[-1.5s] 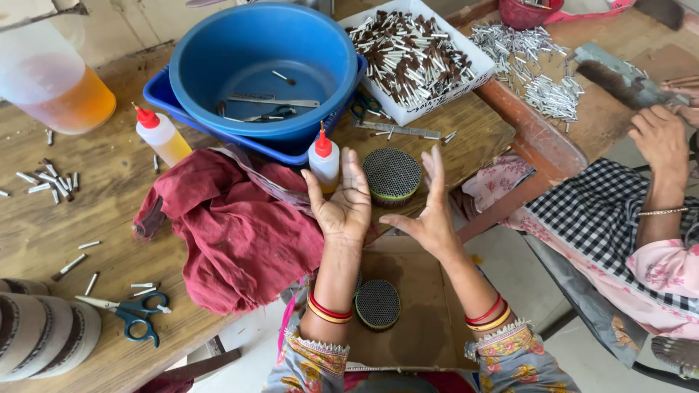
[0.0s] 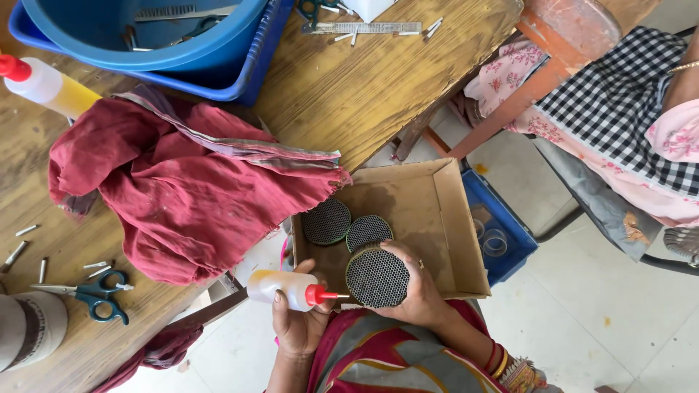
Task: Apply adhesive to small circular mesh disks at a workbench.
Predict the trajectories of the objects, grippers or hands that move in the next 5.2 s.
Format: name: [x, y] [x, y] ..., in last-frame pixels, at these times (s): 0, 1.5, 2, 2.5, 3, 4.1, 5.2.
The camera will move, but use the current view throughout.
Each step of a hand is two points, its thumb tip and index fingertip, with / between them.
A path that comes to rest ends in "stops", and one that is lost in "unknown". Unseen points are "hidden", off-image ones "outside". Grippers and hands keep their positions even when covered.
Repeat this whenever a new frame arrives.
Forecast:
glue squeeze bottle with red nozzle: [286, 290] [339, 307] [345, 314] [347, 310] [348, 313] [313, 297] [357, 311]
round mesh disk with green band: [378, 277] [385, 273] [386, 273] [385, 272] [385, 272] [392, 263] [391, 263]
left hand: [276, 294]/[309, 263] [368, 294]/[355, 279] [373, 301]/[359, 288] [375, 298]/[360, 280] [375, 300]/[356, 277] [324, 290]/[325, 263] [384, 294]/[369, 280]
right hand: [369, 304]/[398, 247] [372, 299]/[399, 245] [373, 300]/[406, 253] [373, 299]/[406, 254] [373, 298]/[407, 251] [374, 285]/[426, 242] [377, 289]/[403, 238]

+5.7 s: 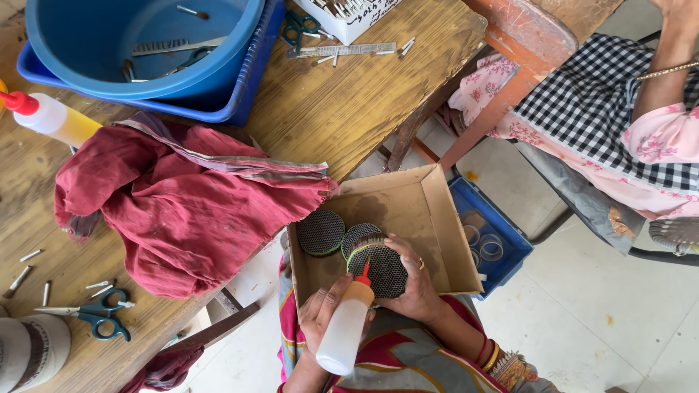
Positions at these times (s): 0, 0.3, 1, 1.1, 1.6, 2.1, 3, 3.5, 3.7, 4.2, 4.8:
right hand: [368, 299]/[401, 253] [367, 299]/[400, 252] [367, 299]/[400, 250] [367, 299]/[400, 251] [368, 296]/[391, 241] [368, 298]/[402, 246] [368, 297]/[403, 251] [367, 295]/[405, 250] [368, 295]/[402, 247] stops

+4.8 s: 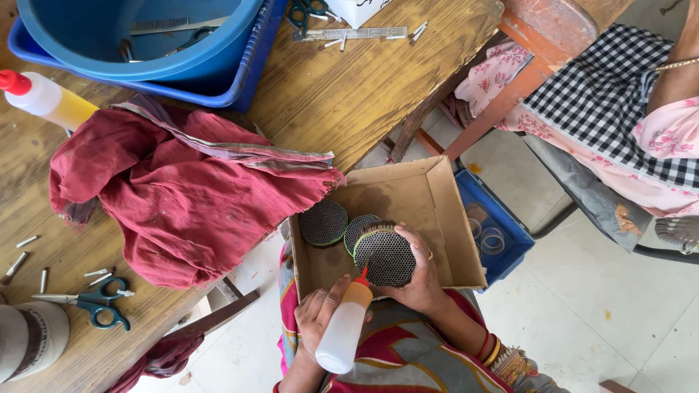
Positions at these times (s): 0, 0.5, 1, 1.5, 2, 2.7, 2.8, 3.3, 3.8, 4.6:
glue squeeze bottle with red nozzle: [345, 324] [345, 326] [342, 328] [341, 328] [341, 325] [337, 327] [336, 330] [336, 331] [323, 323] [341, 309]
left hand: [372, 310]/[345, 277] [371, 311]/[344, 278] [370, 312]/[344, 281] [369, 312]/[343, 281] [368, 311]/[342, 279] [366, 314]/[340, 282] [366, 316]/[340, 283] [365, 317]/[339, 284] [348, 313]/[332, 277] [369, 298]/[346, 263]
right hand: [371, 283]/[408, 236] [372, 282]/[405, 231] [372, 281]/[402, 229] [371, 281]/[404, 231] [371, 278]/[400, 225] [372, 277]/[403, 225] [372, 277]/[403, 225] [373, 277]/[404, 224] [370, 281]/[409, 241] [371, 292]/[403, 253]

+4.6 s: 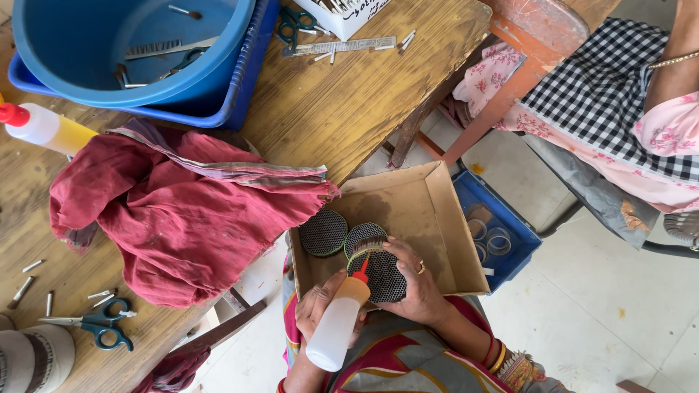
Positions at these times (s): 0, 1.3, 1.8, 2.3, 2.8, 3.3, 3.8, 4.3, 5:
right hand: [369, 301]/[397, 262] [371, 299]/[399, 257] [370, 300]/[399, 256] [370, 299]/[401, 256] [370, 297]/[402, 255] [370, 296]/[402, 254] [370, 295]/[404, 252] stops

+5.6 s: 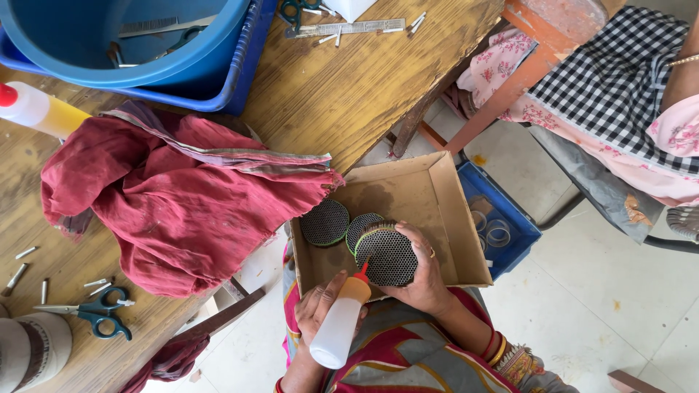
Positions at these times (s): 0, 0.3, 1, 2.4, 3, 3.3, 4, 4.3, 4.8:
glue squeeze bottle with red nozzle: [341, 319] [338, 321] [337, 321] [340, 321] [341, 323] [335, 327] [335, 328] [324, 327] [339, 301]
left hand: [368, 302]/[344, 274] [366, 308]/[341, 274] [365, 308]/[341, 276] [368, 310]/[342, 275] [367, 309]/[341, 277] [365, 314]/[339, 279] [363, 315]/[337, 281] [353, 319]/[333, 287] [364, 289]/[343, 257]
right hand: [373, 283]/[413, 241] [373, 282]/[413, 239] [373, 280]/[414, 235] [376, 275]/[411, 225] [375, 275]/[407, 222] [376, 274]/[407, 222] [376, 274]/[409, 223] [376, 274]/[405, 221] [372, 286]/[405, 246]

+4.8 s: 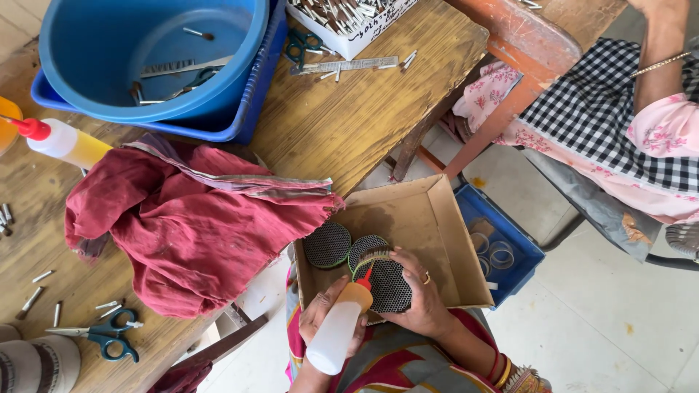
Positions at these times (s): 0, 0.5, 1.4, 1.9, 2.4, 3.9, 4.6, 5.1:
left hand: [365, 313]/[344, 281] [369, 314]/[349, 283] [375, 310]/[356, 290] [367, 316]/[347, 284] [370, 314]/[349, 282] [367, 317]/[345, 285] [367, 318]/[350, 292] [366, 321]/[344, 290]

